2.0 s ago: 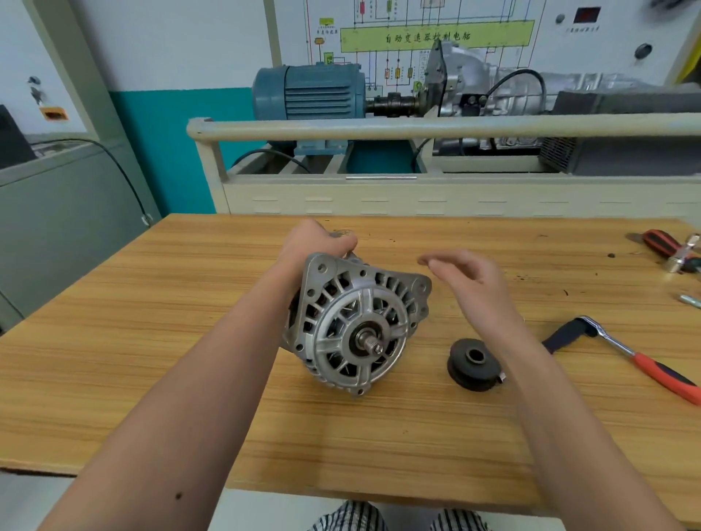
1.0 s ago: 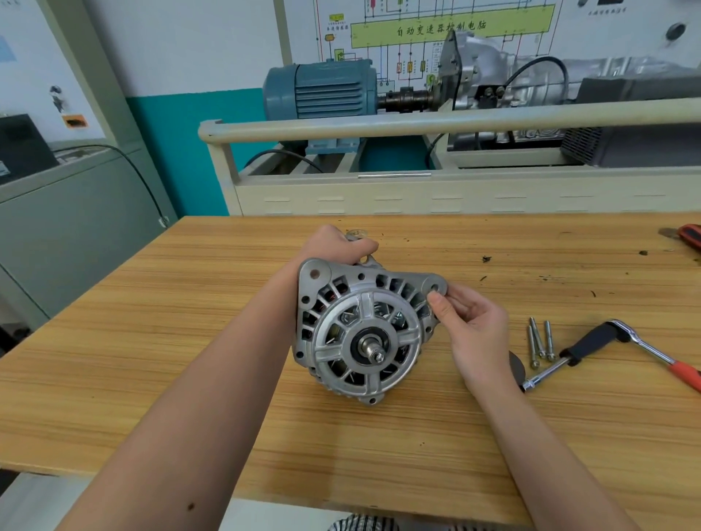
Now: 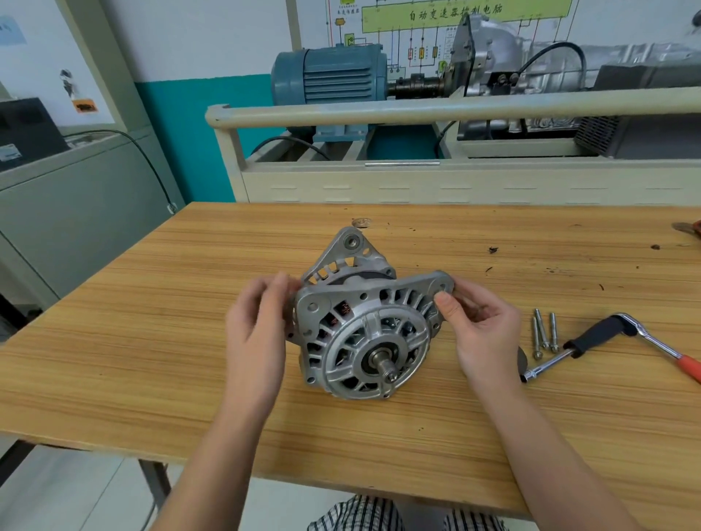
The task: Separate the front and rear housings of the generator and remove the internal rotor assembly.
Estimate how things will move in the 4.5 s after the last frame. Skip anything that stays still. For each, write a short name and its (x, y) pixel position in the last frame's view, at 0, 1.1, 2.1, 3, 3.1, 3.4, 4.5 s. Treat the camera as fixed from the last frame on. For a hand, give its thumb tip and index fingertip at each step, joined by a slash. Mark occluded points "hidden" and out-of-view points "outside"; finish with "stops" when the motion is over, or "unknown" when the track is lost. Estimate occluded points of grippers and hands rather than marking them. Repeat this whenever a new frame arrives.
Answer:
silver generator (alternator): (364, 323) (401, 348) (430, 358) (432, 353) (430, 355) (430, 349) (431, 360)
left hand: (295, 275)/(309, 290) (342, 280)/(339, 295) (387, 267)/(381, 278) (359, 312)/(372, 295) (356, 311)/(360, 293) (350, 324)/(353, 327) (365, 313)/(374, 304)
right hand: (434, 297)/(442, 273) (444, 261)/(449, 270) (431, 356)/(436, 332) (397, 414)/(407, 301) (412, 425)/(406, 309) (463, 443)/(443, 287) (494, 344)/(412, 266)

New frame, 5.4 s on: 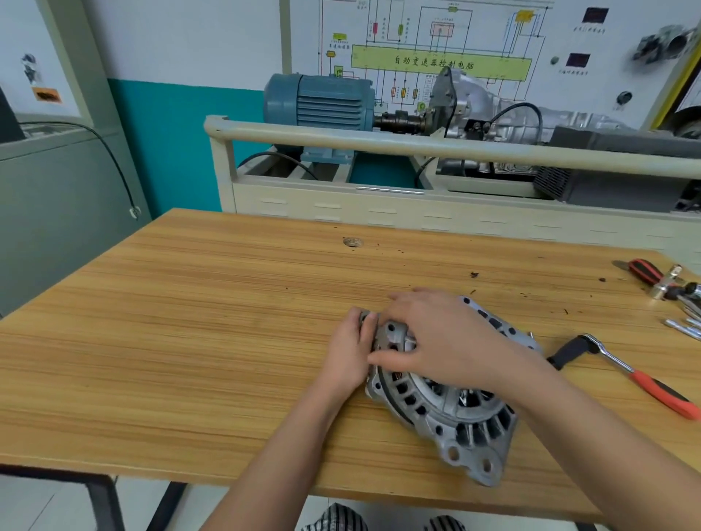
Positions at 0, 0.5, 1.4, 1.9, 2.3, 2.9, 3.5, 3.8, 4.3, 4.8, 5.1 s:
silver generator (alternator): (447, 381) (450, 373) (435, 362) (436, 346) (435, 357) (440, 371) (442, 368) (433, 369) (447, 367) (458, 369) (456, 369)
left hand: (374, 311)/(375, 327) (380, 311)/(382, 324) (372, 313)/(379, 321) (364, 319)/(366, 331) (366, 314)/(375, 320) (371, 308)/(379, 322) (373, 306)/(379, 319) (370, 309)/(380, 310) (398, 299)/(392, 317) (416, 298)/(398, 311) (417, 294)/(396, 309)
right hand: (362, 349)/(375, 329) (381, 394)/(362, 362) (347, 315)/(388, 318) (339, 379)/(348, 367) (386, 456)/(423, 461) (484, 314)/(471, 332) (392, 292)/(405, 302) (354, 327)/(368, 329) (407, 270)/(422, 293) (425, 270)/(441, 296) (419, 271)/(435, 298)

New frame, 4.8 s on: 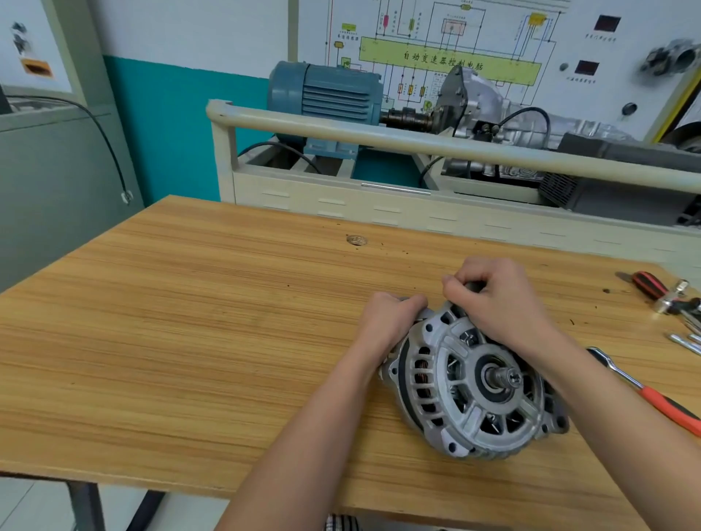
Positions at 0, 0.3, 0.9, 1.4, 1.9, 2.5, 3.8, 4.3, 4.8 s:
silver generator (alternator): (471, 381) (468, 380) (458, 378) (466, 372) (467, 375) (461, 374) (438, 366) (450, 384) (453, 373)
left hand: (426, 303)/(408, 316) (427, 299)/(406, 314) (403, 309)/(406, 317) (413, 303)/(404, 322) (394, 306)/(387, 335) (390, 310)/(380, 332) (385, 319)/(384, 331) unknown
right hand: (440, 275)/(457, 303) (434, 276)/(451, 306) (387, 295)/(408, 312) (426, 277)/(443, 303) (480, 284)/(490, 312) (459, 274)/(469, 309) (391, 256)/(385, 300) (341, 360)/(336, 337) (382, 443)/(321, 412)

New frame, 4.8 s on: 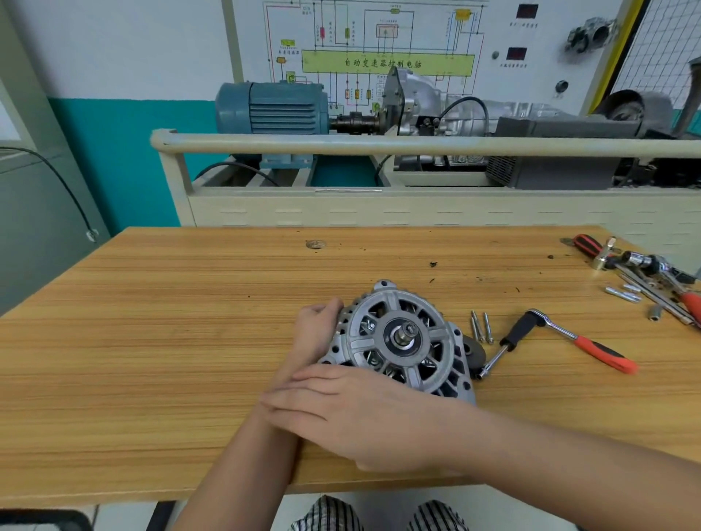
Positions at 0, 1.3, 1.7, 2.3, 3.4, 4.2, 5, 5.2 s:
silver generator (alternator): (396, 350) (403, 348) (405, 343) (396, 339) (381, 334) (381, 335) (390, 337) (393, 335)
left hand: (337, 300)/(341, 315) (349, 299)/(350, 321) (355, 301)/(342, 322) (364, 303)/(367, 310) (343, 283)/(342, 255) (352, 282)/(351, 258) (359, 282)/(356, 275) (364, 279)/(356, 270)
right hand: (327, 421)/(269, 402) (384, 428)/(340, 384) (385, 403)/(353, 378) (388, 352)/(375, 325) (394, 331)/(383, 284) (398, 324)/(393, 283) (411, 332)/(407, 288) (416, 328)/(415, 288)

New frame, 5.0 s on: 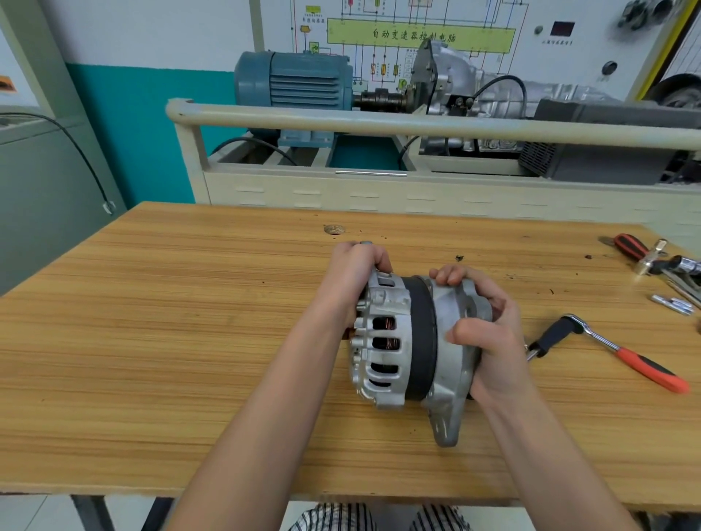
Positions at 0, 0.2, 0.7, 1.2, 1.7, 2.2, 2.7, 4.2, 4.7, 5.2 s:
silver generator (alternator): (418, 340) (420, 338) (432, 330) (431, 327) (414, 337) (407, 332) (405, 328) (413, 360) (417, 345) (418, 328)
left hand: (385, 276)/(382, 268) (391, 273)/(380, 262) (405, 264)/(409, 258) (426, 223)/(397, 234) (353, 270)/(371, 279) (397, 291)/(362, 263) (414, 307)/(355, 253) (412, 297)/(389, 289) (414, 285)/(387, 286) (421, 270)/(389, 269)
right hand: (445, 339)/(443, 289) (450, 334)/(452, 289) (465, 317)/(474, 281) (463, 315)/(471, 279) (438, 323)/(434, 278) (427, 308)/(418, 269) (420, 296)/(413, 266) (439, 374)/(436, 318) (441, 328)/(430, 284) (424, 283)/(412, 263)

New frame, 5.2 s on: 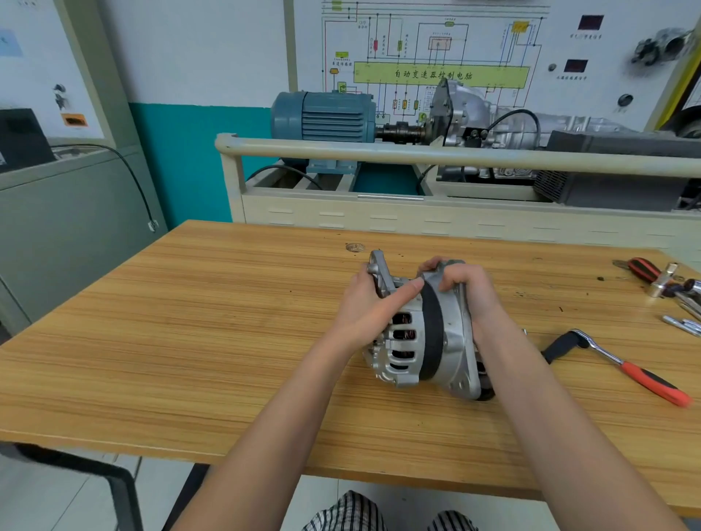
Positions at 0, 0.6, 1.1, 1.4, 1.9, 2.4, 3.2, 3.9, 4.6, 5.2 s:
silver generator (alternator): (426, 330) (416, 345) (412, 345) (410, 349) (412, 352) (417, 350) (421, 348) (428, 346) (430, 342) (437, 339)
left hand: (428, 278)/(402, 278) (413, 288)/(380, 273) (377, 274)/(384, 277) (381, 264)/(384, 267) (410, 258)/(402, 266) (425, 259)/(415, 265) (432, 253)/(411, 267) (445, 267)/(418, 274) (461, 270)/(427, 280) (410, 318)/(425, 281)
right hand: (432, 291)/(422, 273) (424, 296)/(421, 282) (428, 303)/(433, 295) (409, 284)/(434, 297) (428, 302)/(444, 306) (435, 302)/(450, 310) (433, 288)/(453, 307) (443, 292)/(459, 309) (451, 277)/(452, 308) (493, 291)/(463, 292)

